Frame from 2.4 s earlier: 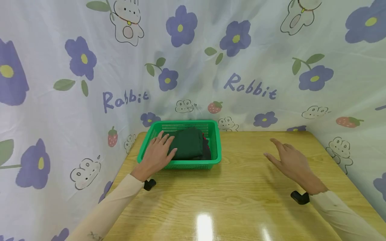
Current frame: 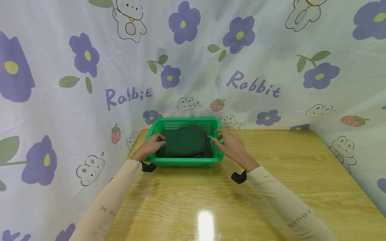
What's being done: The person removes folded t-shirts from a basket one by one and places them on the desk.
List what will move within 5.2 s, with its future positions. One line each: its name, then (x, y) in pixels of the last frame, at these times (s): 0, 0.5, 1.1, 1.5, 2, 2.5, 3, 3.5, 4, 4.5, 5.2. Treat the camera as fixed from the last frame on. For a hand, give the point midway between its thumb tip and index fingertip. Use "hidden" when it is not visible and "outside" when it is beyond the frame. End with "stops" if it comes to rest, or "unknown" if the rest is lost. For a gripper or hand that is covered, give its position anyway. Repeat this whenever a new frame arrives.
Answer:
folded dark green t-shirt: (184, 141) (184, 141) (184, 141) (183, 142) (182, 141) (182, 142) (181, 143) (182, 142) (183, 141) (185, 139) (190, 136)
left hand: (158, 140) (160, 138) (161, 140) (162, 139) (161, 138) (163, 139) (163, 138) (164, 140) (164, 139) (165, 137) (172, 134)
right hand: (207, 137) (195, 139) (190, 142) (190, 140) (187, 139) (185, 140) (183, 141) (184, 142) (185, 141) (188, 139) (196, 136)

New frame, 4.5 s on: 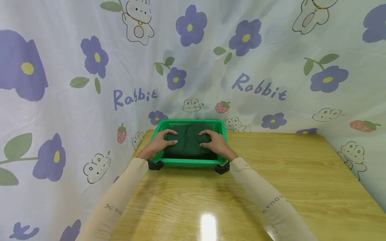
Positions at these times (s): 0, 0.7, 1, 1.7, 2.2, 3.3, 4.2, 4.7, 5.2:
folded dark green t-shirt: (189, 140) (195, 137) (199, 135) (211, 133) (219, 132) (240, 132) (256, 136) (263, 139) (270, 141)
left hand: (170, 138) (177, 135) (180, 134) (191, 132) (200, 131) (221, 131) (240, 136) (248, 138) (255, 141)
right hand: (193, 140) (201, 138) (205, 136) (217, 135) (226, 134) (247, 134) (263, 138) (269, 141) (276, 143)

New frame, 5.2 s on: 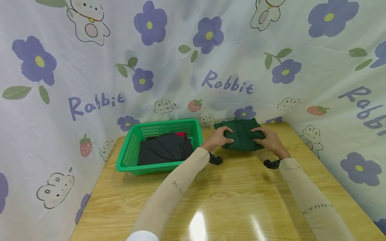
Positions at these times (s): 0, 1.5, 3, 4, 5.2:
folded dark green t-shirt: (241, 135) (253, 139) (252, 143) stops
left hand: (227, 136) (238, 141) (234, 142) (216, 137) (167, 140)
right hand: (247, 136) (260, 140) (257, 141) (230, 137) (190, 143)

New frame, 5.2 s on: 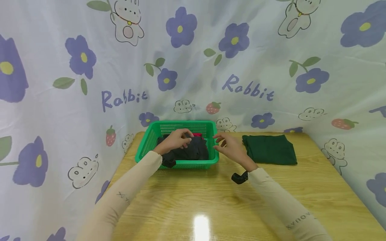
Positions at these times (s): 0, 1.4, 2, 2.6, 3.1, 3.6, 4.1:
left hand: (185, 139) (157, 140) (160, 146) stops
right hand: (207, 143) (188, 149) (188, 150) (187, 148) (184, 145) (181, 151) (182, 148)

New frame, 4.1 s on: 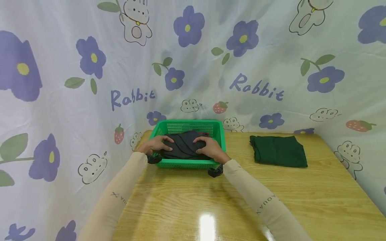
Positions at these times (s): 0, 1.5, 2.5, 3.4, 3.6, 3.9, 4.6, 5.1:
folded dark grey t-shirt: (186, 145) (196, 138) (214, 139) (233, 143) (238, 145) (245, 149) (260, 160) (267, 169)
left hand: (166, 146) (174, 137) (190, 139) (208, 143) (211, 144) (218, 148) (234, 158) (240, 167)
right hand: (188, 147) (204, 139) (223, 142) (242, 148) (246, 150) (254, 152) (273, 164) (279, 173)

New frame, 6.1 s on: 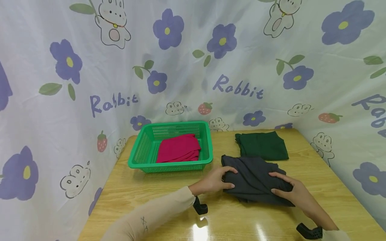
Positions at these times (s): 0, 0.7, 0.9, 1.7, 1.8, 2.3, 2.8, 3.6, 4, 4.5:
left hand: (230, 182) (230, 185) (230, 186) (229, 188) (228, 188) (223, 185) (219, 169) (188, 146) (176, 141) (170, 139)
right hand: (265, 182) (265, 186) (265, 187) (267, 188) (268, 187) (270, 179) (254, 165) (218, 150) (205, 145) (187, 143)

